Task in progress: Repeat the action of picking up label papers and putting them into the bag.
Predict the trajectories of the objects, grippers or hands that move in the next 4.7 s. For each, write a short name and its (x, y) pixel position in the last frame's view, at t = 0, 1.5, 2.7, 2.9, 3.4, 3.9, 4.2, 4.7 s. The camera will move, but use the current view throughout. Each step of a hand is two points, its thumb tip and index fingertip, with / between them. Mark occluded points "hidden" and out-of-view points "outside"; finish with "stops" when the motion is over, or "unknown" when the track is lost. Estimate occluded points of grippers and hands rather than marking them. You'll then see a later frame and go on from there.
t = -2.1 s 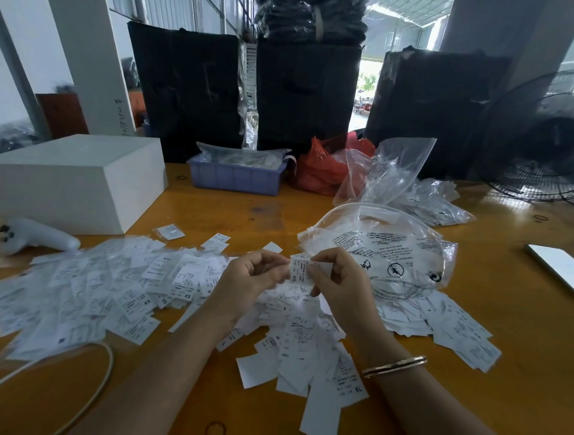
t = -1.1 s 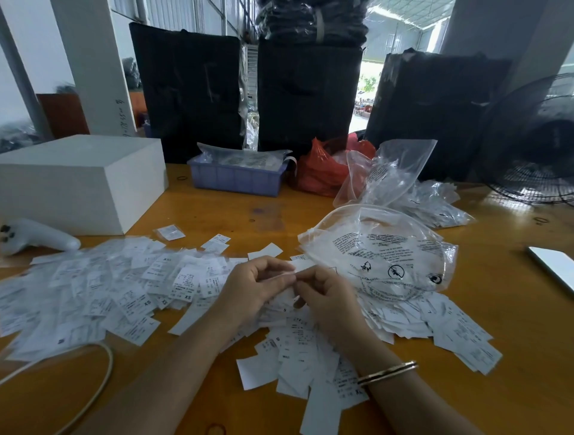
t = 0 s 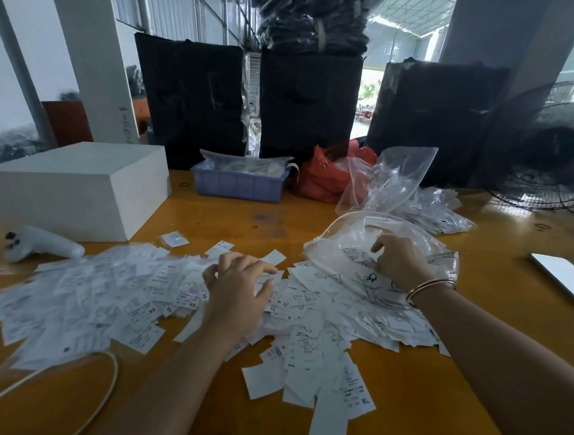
white printed label paper: hidden hidden (306, 287) (312, 279) (309, 283) (314, 275) (308, 284) (277, 294)
small clear plastic bag: hidden (278, 268) (274, 267) (278, 273) (289, 278) (275, 253) (264, 255) (274, 255)
left hand: (272, 275)/(276, 268) (273, 264)/(271, 278) (277, 275)/(276, 256) (275, 267)/(280, 264) (293, 271)/(296, 268) (280, 267)/(280, 272) (265, 255)/(271, 266) (275, 260)/(281, 276)
right hand: (387, 258)/(376, 249) (317, 270)/(322, 270) (310, 276)/(309, 270) (318, 274)/(310, 254) (293, 281)/(288, 281) (311, 274)/(321, 239) (295, 296)/(279, 287) (287, 308)/(271, 307)

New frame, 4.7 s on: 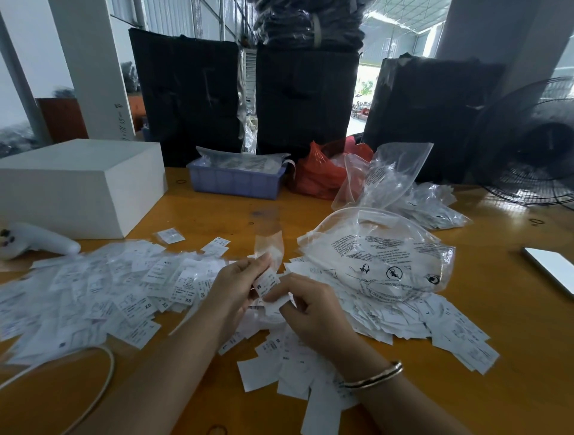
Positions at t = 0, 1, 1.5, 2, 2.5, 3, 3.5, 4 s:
white printed label paper: (272, 289) (292, 281) (299, 274) (294, 277) (284, 265) (276, 272) (288, 269) (287, 277)
small clear plastic bag: (269, 250) (269, 250) (271, 254) (272, 253) (279, 262) (277, 272) (288, 269) (287, 277)
left hand: (270, 255)/(276, 271) (277, 258)/(281, 275) (277, 264)/(285, 275) (279, 265)/(286, 277) (292, 279)/(293, 279) (296, 284)/(289, 275) (281, 269)/(281, 268) (279, 268)/(281, 267)
right hand: (282, 302)/(265, 301) (302, 291)/(285, 288) (311, 290)/(297, 287) (313, 275)/(298, 254) (301, 273)/(299, 252) (297, 277)/(290, 281) (299, 269)/(307, 264) (295, 272)/(301, 283)

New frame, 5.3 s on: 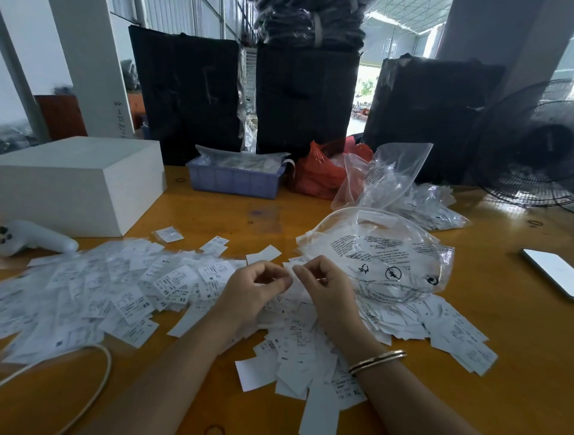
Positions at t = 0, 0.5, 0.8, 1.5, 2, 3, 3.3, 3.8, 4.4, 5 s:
white printed label paper: hidden hidden (293, 279) (295, 272) (298, 273) (302, 269) (305, 265) (296, 281) (300, 276) (298, 274)
small clear plastic bag: (289, 276) (252, 252) (257, 254) (273, 260) (286, 270) (274, 271) (274, 271) (276, 276) (266, 270) (275, 271)
left hand: (292, 274)/(291, 273) (250, 250)/(253, 246) (258, 249)/(260, 250) (268, 263)/(266, 243) (283, 264)/(283, 257) (277, 259)/(281, 268) (274, 259)/(273, 272) (281, 261)/(286, 276) (283, 269)/(276, 263) (275, 258)/(279, 261)
right hand: (291, 265)/(298, 278) (286, 286)/(277, 280) (300, 267)/(293, 273) (301, 266)/(291, 261) (292, 272)/(292, 281) (325, 284)/(316, 291) (331, 280)/(323, 287) (322, 287)/(312, 303) (289, 272)/(292, 267) (292, 274)/(293, 282)

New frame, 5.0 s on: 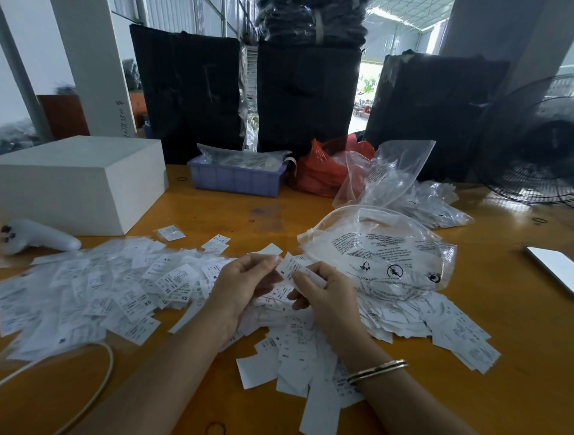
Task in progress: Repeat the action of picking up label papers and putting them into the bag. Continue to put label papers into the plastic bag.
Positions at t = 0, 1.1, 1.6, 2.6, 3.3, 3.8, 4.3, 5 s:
white printed label paper: (299, 272) (301, 279) (286, 265) hidden (200, 267) stops
small clear plastic bag: (276, 269) (286, 276) (284, 263) hidden (200, 267) stops
small clear plastic bag: hidden hidden hidden hidden (353, 227) (288, 268) (272, 256) (274, 259)
left hand: (276, 256)/(280, 259) (290, 272)/(292, 275) (285, 263)/(287, 266) (209, 262)/(206, 239) (279, 272)/(291, 266) (282, 267)/(282, 266) (262, 251)/(270, 251) (268, 257)/(273, 255)
right hand: (293, 272)/(294, 280) (296, 280)/(293, 274) (307, 266)/(307, 269) (373, 245)/(370, 240) (356, 225)/(353, 214) (292, 267)/(290, 255) (281, 289)/(282, 292) (310, 270)/(298, 265)

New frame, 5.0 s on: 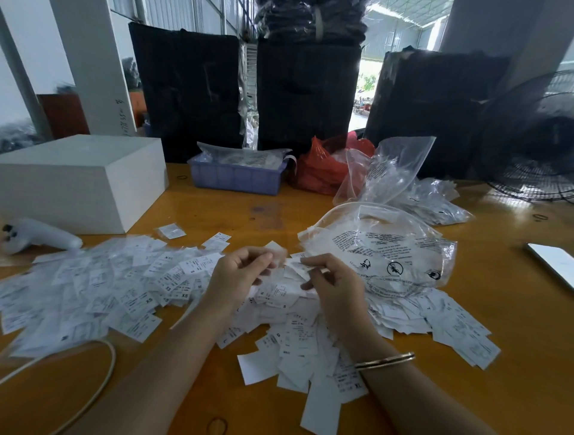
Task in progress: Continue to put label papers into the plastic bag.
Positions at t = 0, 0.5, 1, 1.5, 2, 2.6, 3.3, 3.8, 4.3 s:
white printed label paper: (303, 267) (311, 251) (308, 255) (312, 251) (313, 252) (305, 257) (293, 268) (290, 275) (298, 279)
small clear plastic bag: (274, 257) (281, 266) (286, 265) (287, 266) (289, 265) (291, 262) (292, 268) (290, 275) (298, 279)
left hand: (268, 255)/(274, 253) (287, 265)/(284, 262) (286, 264)/(285, 260) (288, 264)/(286, 259) (288, 265)/(286, 259) (284, 261)/(286, 258) (287, 268)/(286, 263) (290, 274)/(293, 257) (284, 278)/(293, 257)
right hand: (310, 268)/(298, 262) (317, 255)/(312, 239) (311, 259)/(312, 247) (316, 257)/(319, 251) (316, 256)/(319, 254) (309, 258)/(309, 256) (294, 271)/(297, 269) (292, 272)/(291, 270) (297, 269)/(301, 267)

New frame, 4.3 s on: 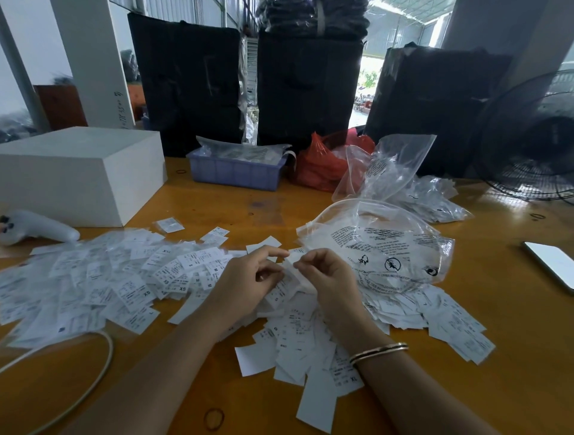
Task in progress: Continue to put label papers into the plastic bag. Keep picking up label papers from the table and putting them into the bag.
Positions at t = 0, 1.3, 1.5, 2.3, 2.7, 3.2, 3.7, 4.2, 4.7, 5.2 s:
white printed label paper: hidden hidden hidden (304, 262) (294, 263) (299, 260) (301, 245) (309, 246) (299, 254) (294, 260)
small clear plastic bag: hidden (324, 223) (282, 252) (266, 255) (281, 268) (286, 248) (284, 262) stops
left hand: (282, 272)/(291, 252) (280, 250)/(285, 243) (289, 260)/(285, 256) (265, 250)/(271, 244) (280, 260)/(279, 264) (277, 258)/(278, 259) (279, 259)/(283, 260) (287, 269)/(282, 266) (283, 264)/(278, 261) (284, 264)/(280, 261)
right hand: (296, 263)/(299, 261) (336, 222)/(330, 214) (283, 254)/(278, 243) (299, 264)/(294, 247) (283, 263)/(278, 269) (299, 252)/(296, 258) (303, 254)/(294, 238) (320, 244)/(323, 239) (312, 250)/(317, 249) (307, 258)/(309, 257)

